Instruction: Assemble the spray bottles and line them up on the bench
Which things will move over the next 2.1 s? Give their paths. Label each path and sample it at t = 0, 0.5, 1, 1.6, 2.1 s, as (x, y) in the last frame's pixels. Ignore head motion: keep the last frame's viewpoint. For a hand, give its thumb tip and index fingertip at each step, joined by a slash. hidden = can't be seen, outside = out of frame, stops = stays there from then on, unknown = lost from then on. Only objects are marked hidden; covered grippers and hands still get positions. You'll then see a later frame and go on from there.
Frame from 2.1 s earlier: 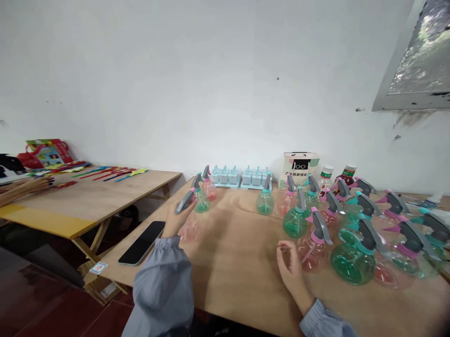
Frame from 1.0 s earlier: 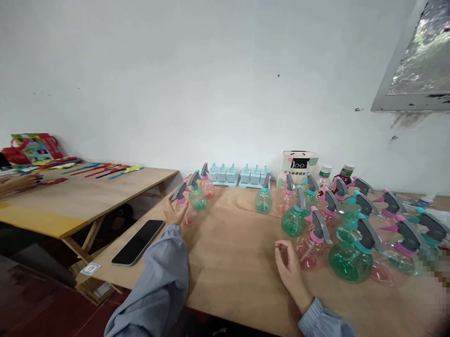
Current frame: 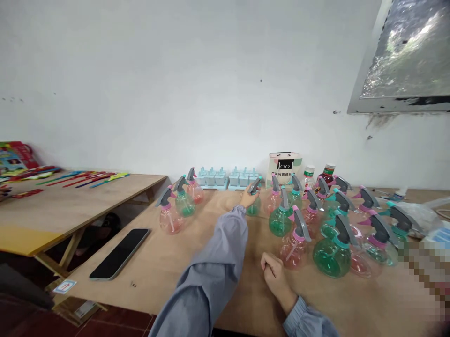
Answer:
green spray bottle: (253, 200) (230, 230) (238, 236) (239, 235) hidden
left hand: (259, 193)/(260, 188) (239, 214)/(239, 203) (240, 213)/(242, 206) (240, 212)/(243, 206) unknown
right hand: (267, 268)/(266, 273) (267, 266)/(267, 272) (269, 260)/(267, 272) stops

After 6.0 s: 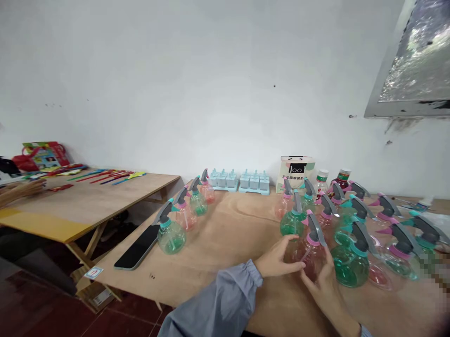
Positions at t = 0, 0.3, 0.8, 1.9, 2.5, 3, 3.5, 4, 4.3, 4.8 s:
pink spray bottle: (309, 253) (305, 256) (265, 256) (260, 246) (257, 243) (234, 224) (231, 224) (223, 191) (225, 189) (228, 189)
left hand: (306, 271)/(301, 238) (300, 266)/(291, 232) (274, 240)/(275, 222) (263, 214)/(265, 219) (259, 210)/(261, 218) (245, 209)/(241, 203) (237, 233)/(228, 218) (230, 195)/(222, 194) (232, 185)/(224, 185) (301, 221)/(292, 201)

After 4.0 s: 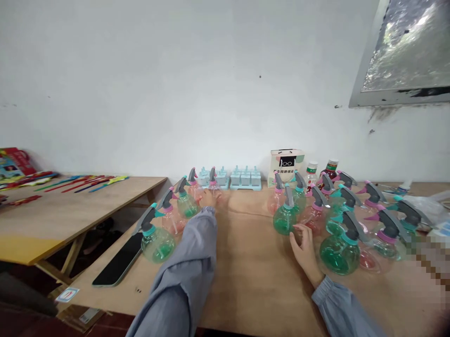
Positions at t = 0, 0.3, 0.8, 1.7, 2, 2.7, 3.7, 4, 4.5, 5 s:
green spray bottle: (285, 216) (285, 216) (289, 215) (254, 237) (253, 236) (261, 247) (241, 232) (221, 221) (216, 211) (210, 200)
pink spray bottle: (276, 197) (276, 197) (276, 197) (278, 194) (280, 208) (294, 230) (292, 231) stops
left hand: (221, 193)/(213, 192) (223, 183)/(214, 184) (294, 214)/(284, 195) (263, 218)/(262, 209) (252, 215)/(251, 203) (259, 212)/(258, 216) (242, 205)/(241, 209) (224, 201)/(223, 197) unknown
right hand: (293, 233)/(294, 227) (292, 233)/(292, 228) (281, 227)/(297, 215) (268, 194)/(283, 189) (269, 211)/(282, 203) (279, 234)/(295, 223) (280, 234)/(294, 224) (280, 234)/(295, 224) (278, 236)/(294, 223) (278, 238)/(295, 221)

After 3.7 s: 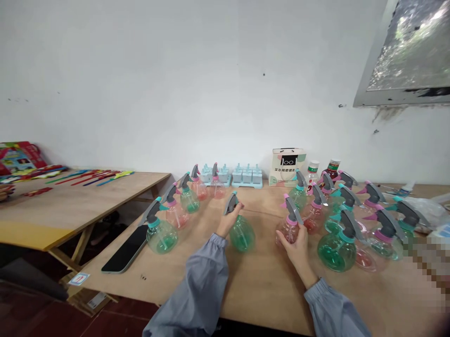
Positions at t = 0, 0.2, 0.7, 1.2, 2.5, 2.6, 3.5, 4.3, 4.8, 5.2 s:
green spray bottle: (240, 227) (222, 216) (217, 207) (211, 196) stops
pink spray bottle: (289, 227) (289, 227) (288, 226) (287, 227) (251, 241) (251, 241) (252, 247) (249, 242) (201, 221) (201, 212)
green spray bottle: (338, 247) (338, 247) (338, 247) (338, 247) (328, 245) (315, 243) (294, 233) stops
left hand: (242, 202)/(241, 206) (225, 198)/(224, 194) unknown
right hand: (279, 231)/(293, 221) (279, 231)/(293, 222) (277, 233)/(293, 221) (277, 234)/(293, 219) (320, 252)/(347, 239) (310, 250)/(331, 236) (290, 240)/(303, 225) stops

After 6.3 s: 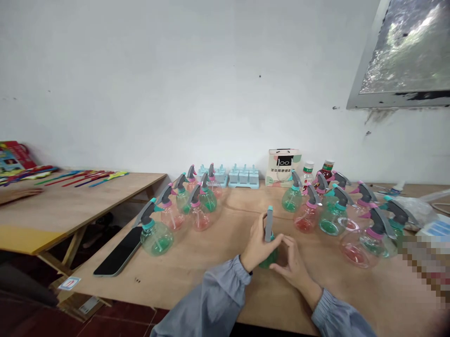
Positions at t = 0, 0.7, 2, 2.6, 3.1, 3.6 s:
green spray bottle: (268, 245) (249, 249) (250, 250) (188, 242) (188, 237) (188, 237)
pink spray bottle: (307, 213) (301, 218) (287, 226) (287, 226) (284, 229) (262, 240)
left hand: (283, 239)/(270, 212) (251, 212)/(254, 214) (250, 209)/(254, 218) (193, 217)/(188, 216) (197, 230)/(186, 220) (269, 226)/(257, 206)
right hand: (272, 258)/(282, 236) (291, 224)/(308, 212) (280, 236)/(294, 219) (280, 236)/(295, 219) (275, 240)/(291, 223) (269, 247)/(278, 224)

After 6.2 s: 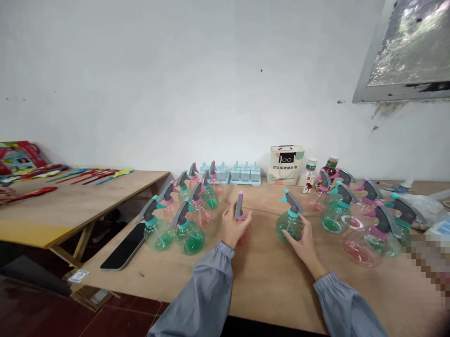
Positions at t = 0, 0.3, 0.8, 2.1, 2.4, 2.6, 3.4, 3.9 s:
pink spray bottle: (240, 225) (240, 207) (232, 182) stops
green spray bottle: (290, 223) (289, 224) (286, 225) (249, 229) (251, 236) (253, 239) (250, 243) (249, 241)
pink spray bottle: (367, 242) (367, 242) (367, 242) (369, 242) (356, 238) (321, 233) (296, 221) (296, 221)
left hand: (247, 212)/(240, 201) (246, 212)/(235, 204) (238, 184)/(228, 178) (248, 206)/(247, 200) (251, 212)/(254, 205) (251, 213)/(254, 208) stops
right hand: (284, 229)/(298, 213) (283, 229)/(297, 214) (280, 232)/(293, 216) (349, 237)/(397, 240) (336, 236)/(369, 231) (307, 235)/(330, 224) (286, 226)/(302, 213) (287, 227)/(303, 214)

